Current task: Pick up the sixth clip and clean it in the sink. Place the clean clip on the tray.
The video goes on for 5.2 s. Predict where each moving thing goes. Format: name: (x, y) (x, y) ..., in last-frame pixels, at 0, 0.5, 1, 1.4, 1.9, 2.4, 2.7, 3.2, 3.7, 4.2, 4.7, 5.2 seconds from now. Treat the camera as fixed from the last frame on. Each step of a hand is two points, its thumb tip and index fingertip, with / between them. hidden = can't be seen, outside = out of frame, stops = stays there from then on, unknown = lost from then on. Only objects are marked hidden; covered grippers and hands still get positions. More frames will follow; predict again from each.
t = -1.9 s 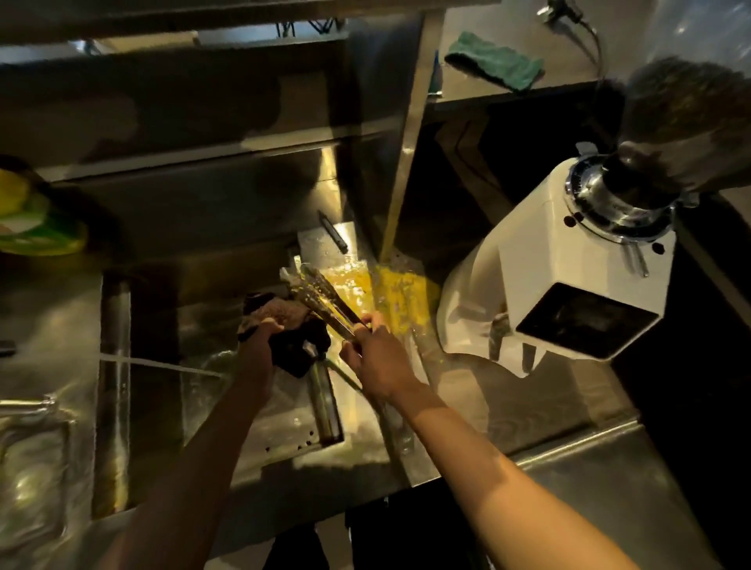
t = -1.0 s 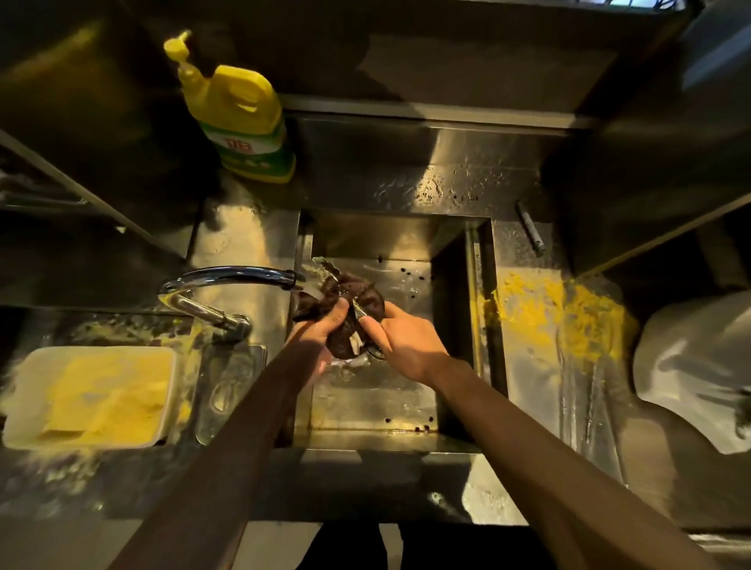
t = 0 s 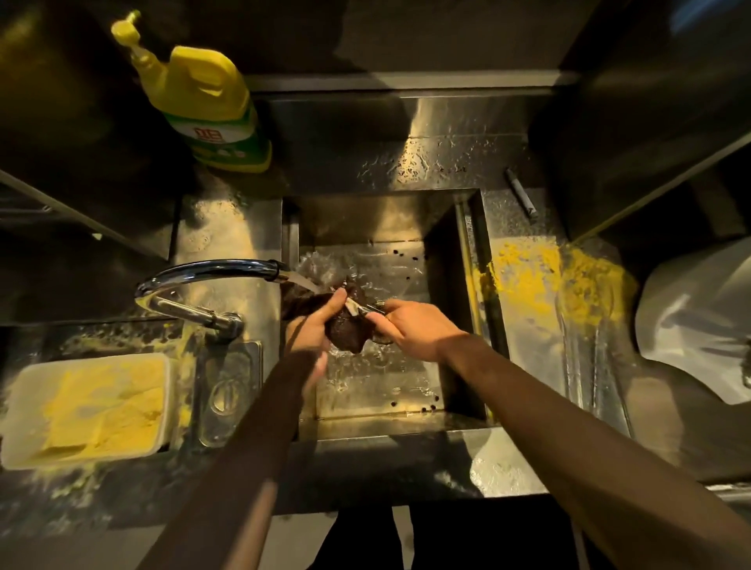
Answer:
dark brown cloth: (337, 317) (312, 313) (315, 317) (313, 313) (305, 310) (318, 309) (317, 295) (307, 301) (344, 311) (400, 298) (464, 255) (673, 272)
metal tongs with red handle: (366, 307) (356, 306) (364, 314) (367, 321) (377, 301) (344, 313) (344, 312) (395, 303) (400, 297) (467, 260) (545, 217) outside
left hand: (349, 296)/(349, 298) (326, 293)/(327, 294) (327, 294)/(329, 299) (335, 316)/(332, 304) (311, 301)/(312, 293) (326, 305)/(330, 304) (331, 298)/(338, 296) (316, 278)/(318, 281) (359, 305)/(352, 305) (422, 276)/(392, 271) (494, 249)/(481, 246) (719, 281)/(704, 250)
right hand: (368, 314)/(390, 343) (361, 317)/(389, 337) (375, 318)/(411, 341) (380, 328)/(418, 342) (397, 308)/(411, 336) (362, 330)/(379, 349) (360, 326)/(385, 353) (403, 312)/(431, 340) (412, 319)/(427, 334) (491, 294)/(494, 295) (567, 265)/(569, 282) outside

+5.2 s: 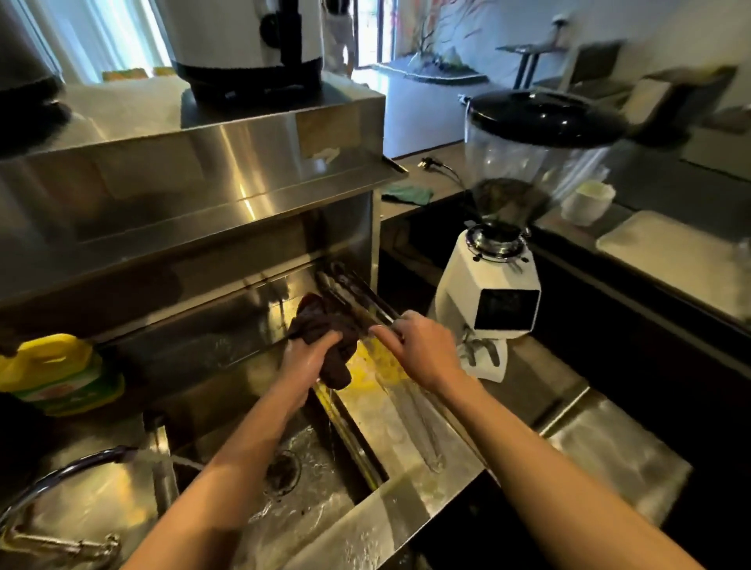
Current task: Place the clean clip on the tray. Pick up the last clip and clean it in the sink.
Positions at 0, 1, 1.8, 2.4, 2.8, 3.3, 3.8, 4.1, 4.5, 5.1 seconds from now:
dark brown cloth: (325, 335) (704, 245) (678, 226) (661, 227) (612, 233) (435, 276) (350, 362) (369, 377) (365, 392) (282, 420)
metal tongs with red handle: (366, 302) outside (700, 267) (691, 266) (691, 266) (691, 266) (691, 266) hidden hidden hidden
clear plastic tongs: (413, 417) (413, 417) (413, 417) (413, 417) (413, 417) (413, 417) (413, 417) (413, 417) (408, 390) (307, 392)
left hand: (342, 330)/(331, 321) (725, 244)/(731, 234) (694, 222)/(694, 212) (679, 218)/(669, 210) (630, 228)/(629, 219) (449, 268)/(442, 264) (363, 351)/(360, 351) (383, 376)/(378, 381) (364, 403)/(368, 391) (281, 429)/(273, 420)
right hand: (372, 327)/(393, 341) outside (696, 250)/(689, 260) (697, 219)/(709, 232) (646, 217)/(647, 238) (466, 247)/(474, 269) (383, 336)/(390, 349) (396, 366)/(403, 365) (399, 408)/(407, 380) (321, 413)/(327, 410)

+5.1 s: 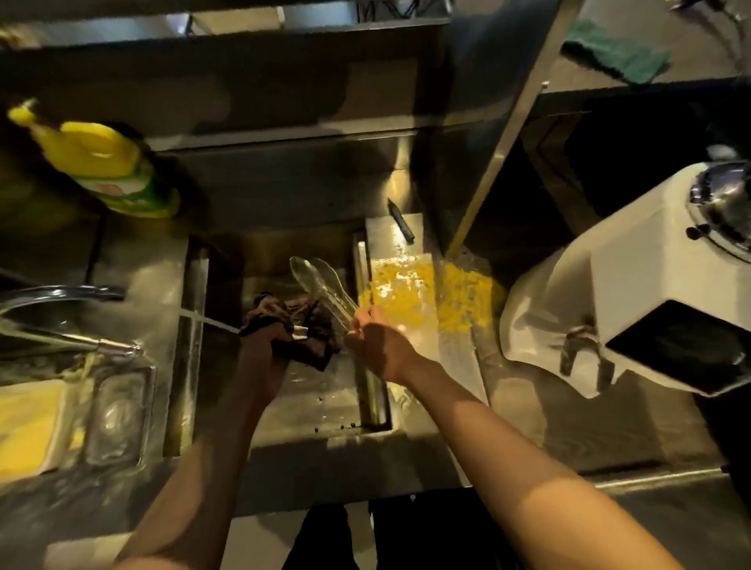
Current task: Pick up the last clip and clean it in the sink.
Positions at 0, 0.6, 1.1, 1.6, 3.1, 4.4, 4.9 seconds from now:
dark brown cloth: (293, 328) (158, 329) (189, 315) (193, 316) (196, 325) (182, 324) (217, 316)
clear plastic tongs: (338, 306) (225, 330) (224, 325) (232, 326) (208, 330) (225, 323) (253, 290)
left hand: (289, 337)/(283, 324) (150, 331)/(156, 323) (201, 301)/(202, 301) (209, 312)/(220, 311) (194, 306)/(209, 315) (201, 314)/(193, 310) (231, 313)/(234, 314)
right hand: (344, 336)/(354, 333) (242, 337)/(257, 356) (223, 327)/(246, 346) (229, 329)/(259, 351) (215, 337)/(235, 365) (241, 327)/(288, 338) (254, 317)/(285, 329)

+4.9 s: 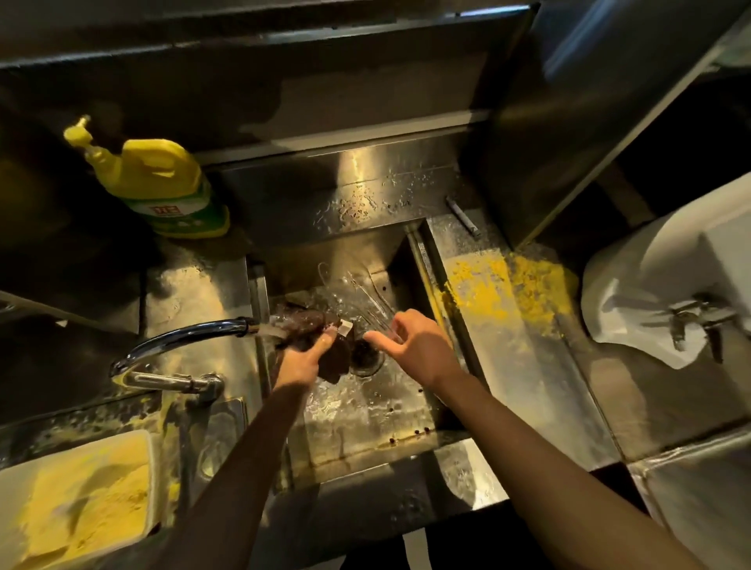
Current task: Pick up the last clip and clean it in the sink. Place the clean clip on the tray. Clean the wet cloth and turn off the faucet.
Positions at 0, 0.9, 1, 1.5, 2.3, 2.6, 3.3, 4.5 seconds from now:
dark brown cloth: (317, 338) (663, 332) outside outside outside outside outside outside
clear plastic tongs: (370, 306) outside outside hidden outside outside outside outside
left hand: (333, 333)/(332, 333) (690, 332)/(697, 333) outside outside outside outside outside outside
right hand: (367, 334)/(400, 343) outside outside outside outside outside outside outside

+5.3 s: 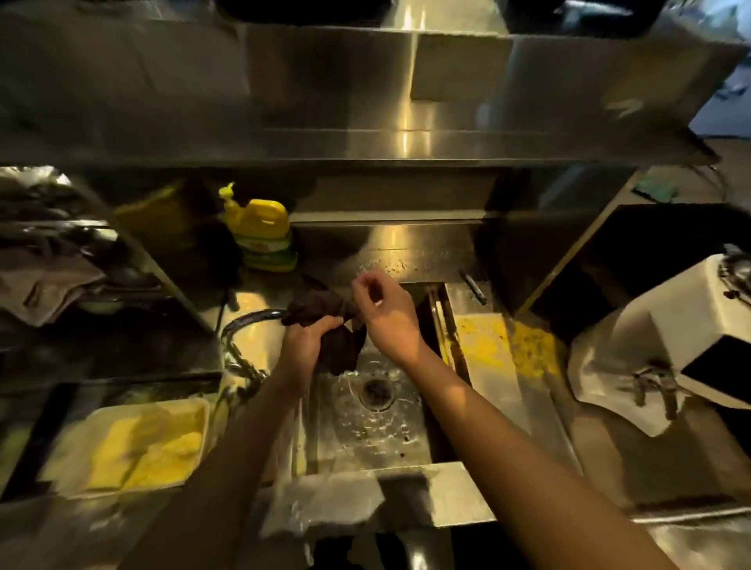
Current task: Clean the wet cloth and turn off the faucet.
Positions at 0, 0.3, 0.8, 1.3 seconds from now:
dark brown cloth: (329, 326) (302, 352) (284, 383) (297, 358)
left hand: (339, 320)/(340, 315) (317, 357)/(319, 346) (301, 390)/(305, 389) (245, 381)/(249, 375)
right hand: (354, 286)/(353, 288) (317, 325)/(316, 319) (292, 403)/(284, 357) (295, 367)/(313, 348)

